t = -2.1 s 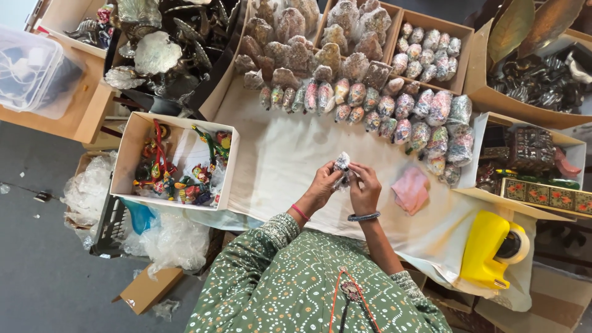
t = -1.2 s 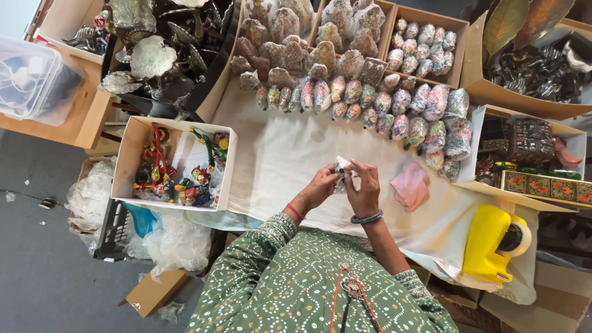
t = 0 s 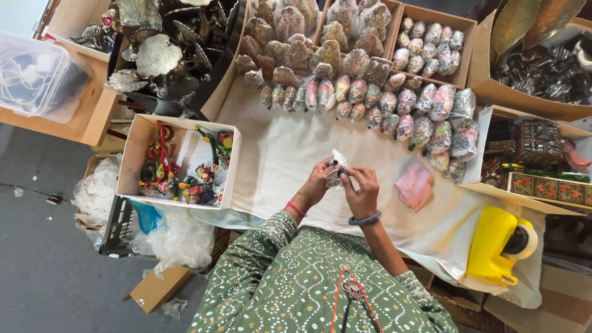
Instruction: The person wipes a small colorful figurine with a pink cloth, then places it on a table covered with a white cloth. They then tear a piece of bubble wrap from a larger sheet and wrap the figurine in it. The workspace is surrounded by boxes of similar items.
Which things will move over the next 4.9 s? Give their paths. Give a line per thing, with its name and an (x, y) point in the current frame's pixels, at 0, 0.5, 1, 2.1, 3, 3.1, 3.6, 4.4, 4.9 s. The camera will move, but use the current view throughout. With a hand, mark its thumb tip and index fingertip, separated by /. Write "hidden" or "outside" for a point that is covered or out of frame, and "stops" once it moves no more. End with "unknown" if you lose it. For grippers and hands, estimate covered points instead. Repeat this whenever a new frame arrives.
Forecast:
small bubble-wrapped figurine: (336, 166) (337, 163) (338, 160) (339, 162) (337, 162) (337, 161) (340, 164) (346, 165) (345, 176)

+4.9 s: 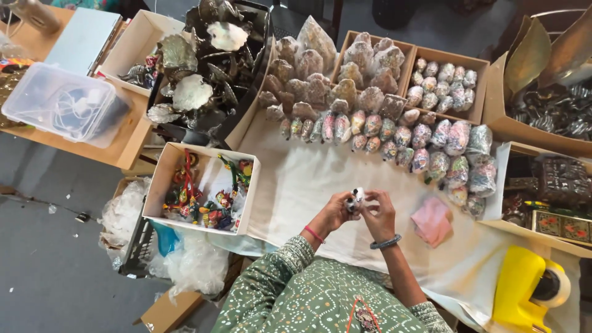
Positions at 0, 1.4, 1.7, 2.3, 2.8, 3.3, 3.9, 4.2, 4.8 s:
small bubble-wrapped figurine: (354, 201) (355, 202) (355, 207) (355, 202) (352, 197) (354, 193) (358, 184) (358, 188) (364, 189)
right hand: (359, 202)/(366, 191) (361, 207)/(362, 198) (360, 210)/(360, 204) (359, 210)/(361, 200) (357, 202)/(360, 194) (359, 199)/(361, 193) (363, 192)/(365, 188) (361, 193)/(364, 189) (371, 194)/(375, 177)

